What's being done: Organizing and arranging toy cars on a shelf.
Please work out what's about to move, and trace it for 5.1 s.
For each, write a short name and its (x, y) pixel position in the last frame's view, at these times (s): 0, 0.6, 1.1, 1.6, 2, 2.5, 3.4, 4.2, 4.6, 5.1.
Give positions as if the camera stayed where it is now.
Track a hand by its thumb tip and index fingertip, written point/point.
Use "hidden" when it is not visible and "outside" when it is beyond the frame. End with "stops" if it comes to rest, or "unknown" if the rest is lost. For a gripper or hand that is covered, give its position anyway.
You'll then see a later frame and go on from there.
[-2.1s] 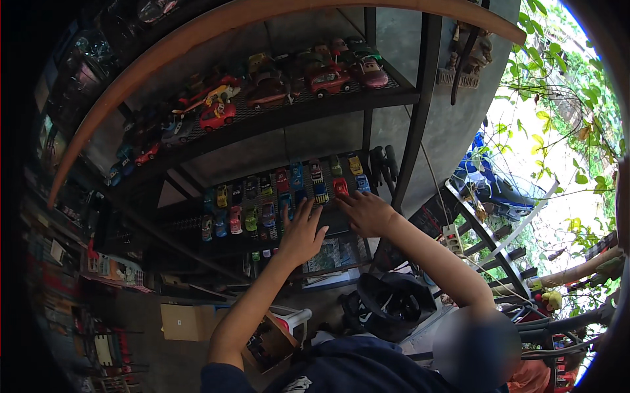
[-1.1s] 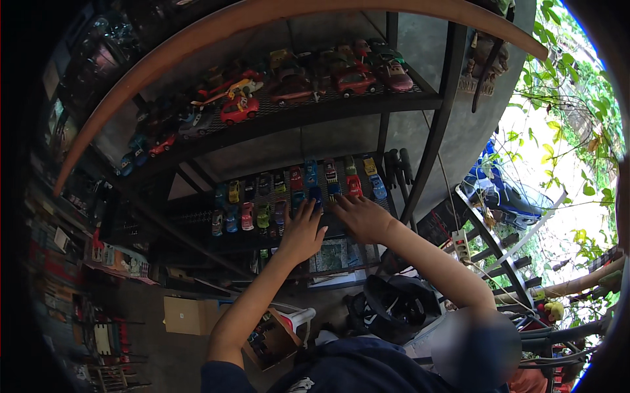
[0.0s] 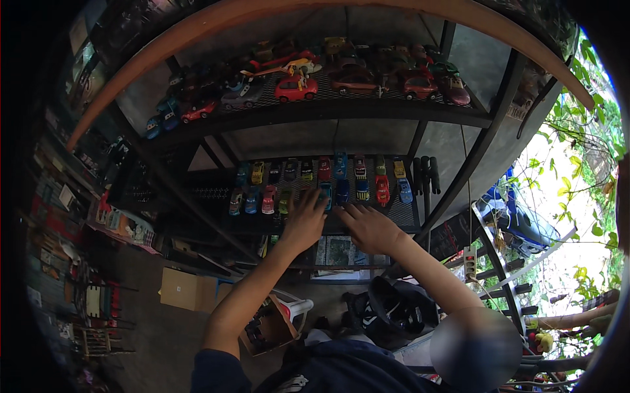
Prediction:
left hand: (323, 217)/(325, 198) (306, 208)/(310, 189) (326, 212)/(335, 196) (326, 211)/(332, 196) (324, 208)/(330, 193) (324, 208)/(330, 179) (287, 217)/(290, 189) (272, 214)/(275, 192) (260, 213)/(260, 191) (251, 212)/(252, 191)
right hand: (355, 236)/(341, 207) (356, 243)/(346, 219) (354, 243)/(347, 219) (353, 242)/(351, 220) (353, 242)/(352, 222) (347, 222)/(351, 197) (332, 234)/(329, 210) (335, 244)/(339, 223) (334, 245)/(339, 224) (332, 246)/(331, 224)

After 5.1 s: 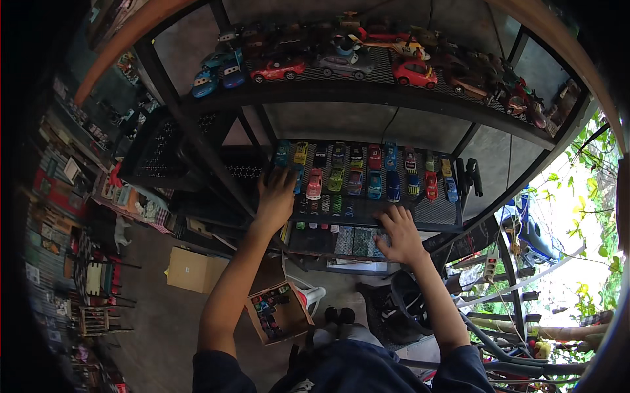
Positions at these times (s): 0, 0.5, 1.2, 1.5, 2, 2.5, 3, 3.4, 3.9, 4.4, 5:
dark blue and white patterned toy car: hidden hidden hidden hidden hidden hidden hidden hidden (277, 325) (272, 331) (257, 355)
left hand: (291, 194)/(295, 172) (290, 206)/(284, 184) (293, 246)/(295, 225) (280, 294)/(285, 286) (252, 317)/(253, 315) (261, 311)/(262, 310) (262, 311)/(266, 307) (259, 314)/(263, 310) (263, 314)/(266, 310) (267, 328)/(272, 327) (246, 350)/(253, 349)
right hand: (378, 238)/(380, 215) (379, 236)/(379, 214) (359, 261)/(366, 238) (331, 321)/(334, 312) (318, 351)/(320, 347) (293, 332)/(298, 327) (286, 330)/(292, 324) (284, 329)/(287, 328) (274, 329)/(281, 329) (268, 333)/(277, 330) (257, 364)/(265, 356)

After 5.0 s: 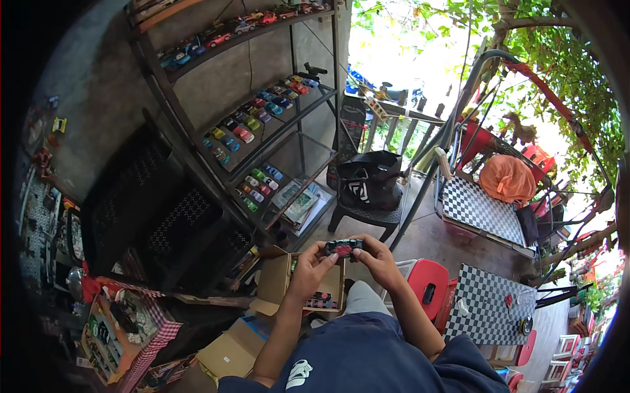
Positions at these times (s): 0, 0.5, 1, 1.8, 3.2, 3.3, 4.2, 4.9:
dark blue and white patterned toy car: (343, 248) (344, 222) (358, 191) (331, 206) (354, 138) (352, 140) (318, 173) (284, 208)
left hand: (334, 255)/(335, 250) (334, 235)/(335, 224) (345, 210)/(343, 203) (323, 220)/(322, 216) (348, 159)/(342, 156) (349, 160)/(342, 156) (318, 191)/(305, 190) (288, 224)/(280, 215)
right hand: (353, 252)/(347, 243) (354, 226)/(344, 215) (360, 196)/(349, 188) (330, 218)/(324, 209) (355, 143)/(345, 147) (354, 145)/(344, 149) (329, 185)/(316, 172) (299, 209)/(285, 199)

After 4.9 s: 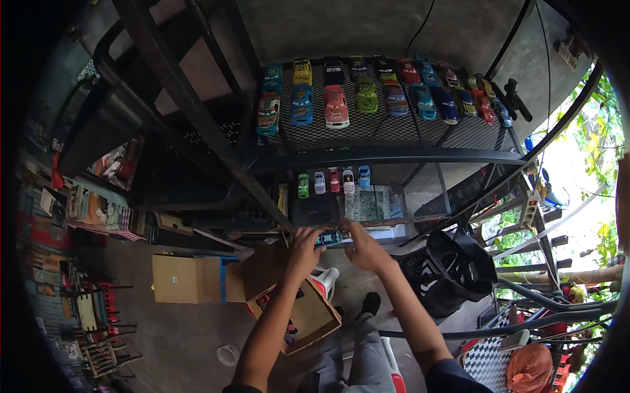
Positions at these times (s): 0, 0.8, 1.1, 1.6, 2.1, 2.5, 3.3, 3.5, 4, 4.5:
dark blue and white patterned toy car: (328, 238) (315, 210) hidden hidden hidden (305, 206) stops
left hand: (323, 249)/(323, 232) (307, 211)/(306, 206) (322, 229)/(321, 207) (323, 221)/(314, 200) (321, 222)/(314, 200) (328, 230)/(319, 204) (312, 326)/(307, 311) (312, 330)/(307, 319) (315, 332)/(311, 328) (314, 348)/(310, 344)
right hand: (349, 247)/(344, 222) (345, 238)/(340, 210) unknown

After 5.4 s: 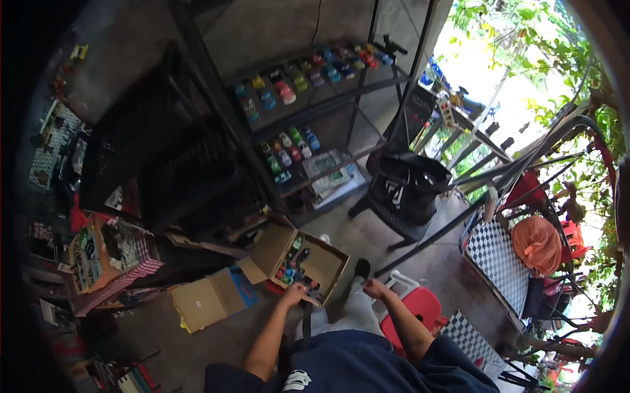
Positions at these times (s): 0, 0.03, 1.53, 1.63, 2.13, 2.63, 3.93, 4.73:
yellow toy car with white roof: hidden hidden (314, 290) (313, 290) (320, 279) (321, 269) (323, 200) (306, 176)
left hand: (306, 288)/(305, 290) (303, 289)/(302, 291) (307, 297)/(306, 289) (306, 297)/(305, 290) (308, 281)/(306, 276) (316, 269)/(319, 267) (320, 213)/(317, 200) (299, 186)/(298, 179)
right hand: (363, 288)/(364, 288) (359, 288)/(360, 288) (316, 296)/(319, 289) (316, 294)/(320, 289) (323, 284)/(324, 277) (328, 279)/(327, 265) (332, 206)/(330, 196) (324, 177)/(319, 161)

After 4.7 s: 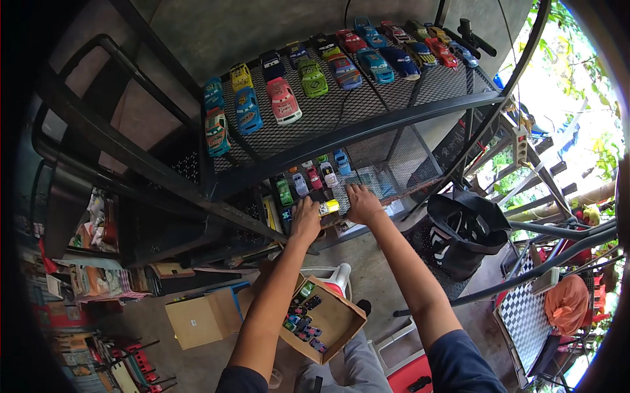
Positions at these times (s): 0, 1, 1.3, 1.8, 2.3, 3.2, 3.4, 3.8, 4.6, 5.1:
lime green and white toy car: (306, 290) (306, 290) (306, 290) (306, 290) (306, 290) (306, 290) (306, 290) (310, 288) (324, 304) (338, 390)
left hand: (318, 217)/(318, 207) (316, 209)/(317, 197) (315, 210)/(314, 195) (318, 267)/(316, 253) (300, 329)/(299, 319) (282, 328)/(283, 323) (296, 318)/(295, 310) (308, 304)/(303, 287) (309, 316)/(307, 301) (332, 354)/(346, 348)
right hand: (353, 209)/(349, 185) (353, 221)/(350, 193) (353, 218)/(349, 191) (374, 251)/(368, 234) (398, 329)/(397, 322) (330, 346)/(332, 338) (323, 322)/(328, 313) (314, 290)/(324, 279) (325, 308)/(331, 301) (340, 372)/(350, 358)

